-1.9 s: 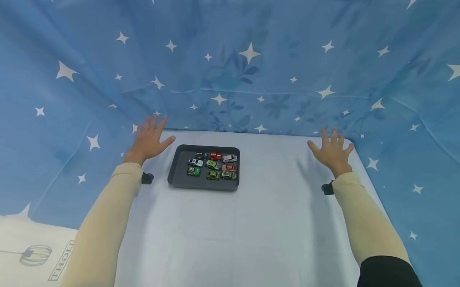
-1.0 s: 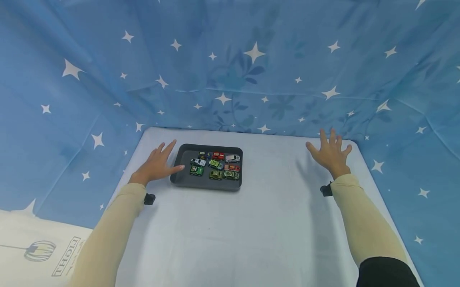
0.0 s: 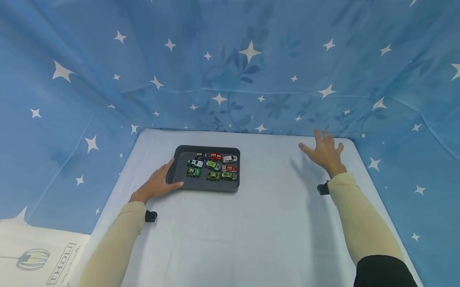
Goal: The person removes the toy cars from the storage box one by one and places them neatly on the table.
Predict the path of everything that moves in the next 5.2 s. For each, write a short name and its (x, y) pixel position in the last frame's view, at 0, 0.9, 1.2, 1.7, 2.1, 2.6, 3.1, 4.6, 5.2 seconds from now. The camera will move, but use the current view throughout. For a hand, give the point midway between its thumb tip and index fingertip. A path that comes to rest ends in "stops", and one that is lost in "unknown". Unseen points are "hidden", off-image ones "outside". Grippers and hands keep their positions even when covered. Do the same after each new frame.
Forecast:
black toy car with green markings: (201, 156) (201, 156) (201, 156) (201, 156) (201, 156) (199, 154) (198, 154) (207, 148) (229, 144)
right hand: (312, 138) (280, 138) (262, 136) (229, 141) (208, 149) (199, 154) (199, 155) (209, 150) (230, 146)

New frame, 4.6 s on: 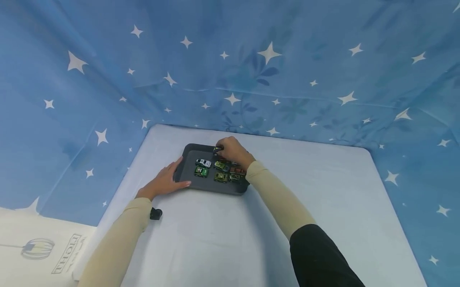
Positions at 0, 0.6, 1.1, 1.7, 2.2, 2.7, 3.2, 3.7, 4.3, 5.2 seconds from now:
black toy car with green markings: (218, 149) (241, 147) (254, 149) (261, 158) (260, 162) stops
right hand: (219, 151) (241, 148) (255, 151) (263, 159) (264, 162) (262, 164) (261, 161) (262, 149) (252, 144) (228, 140)

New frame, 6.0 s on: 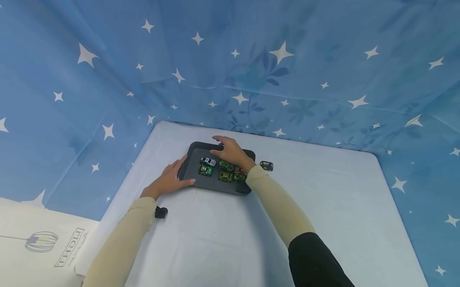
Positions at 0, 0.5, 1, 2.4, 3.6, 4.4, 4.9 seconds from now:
white toy car with dark green hood: (208, 161) (208, 161) (206, 160) (205, 160) (215, 154) (232, 152) (246, 154)
right hand: (214, 144) (207, 149) (206, 155) (210, 161) (217, 153) (235, 152) (249, 155)

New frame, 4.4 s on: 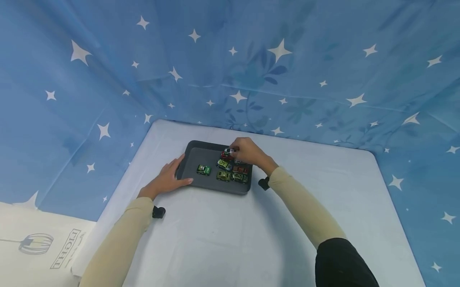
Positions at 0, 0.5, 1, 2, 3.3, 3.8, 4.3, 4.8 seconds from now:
white toy car with dark green hood: (230, 151) (244, 153) (254, 158) (263, 172) (263, 176) stops
right hand: (233, 152) (247, 154) (257, 158) (267, 173) (266, 177) (267, 177) (267, 172) (266, 164)

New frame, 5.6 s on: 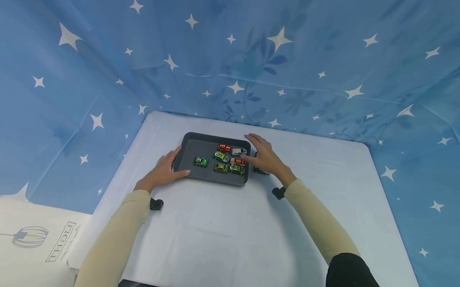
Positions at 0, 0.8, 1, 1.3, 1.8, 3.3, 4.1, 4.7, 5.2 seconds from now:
right hand: (246, 146) (230, 142) (226, 141) (218, 140) (206, 143) (199, 158) stops

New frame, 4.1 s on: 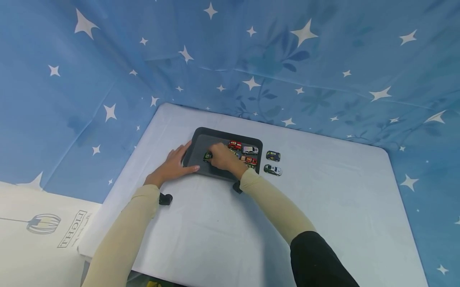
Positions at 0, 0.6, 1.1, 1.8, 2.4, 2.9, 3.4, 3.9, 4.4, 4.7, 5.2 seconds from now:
bright green toy car: (208, 157) (208, 157) (209, 156) (214, 153) (226, 155) (242, 156) (255, 159) (268, 166) (271, 173) (273, 177) (272, 183)
right hand: (212, 159) (211, 159) (212, 157) (216, 156) (227, 157) (242, 158) (255, 162) (267, 169) (273, 176) (274, 180) (274, 185)

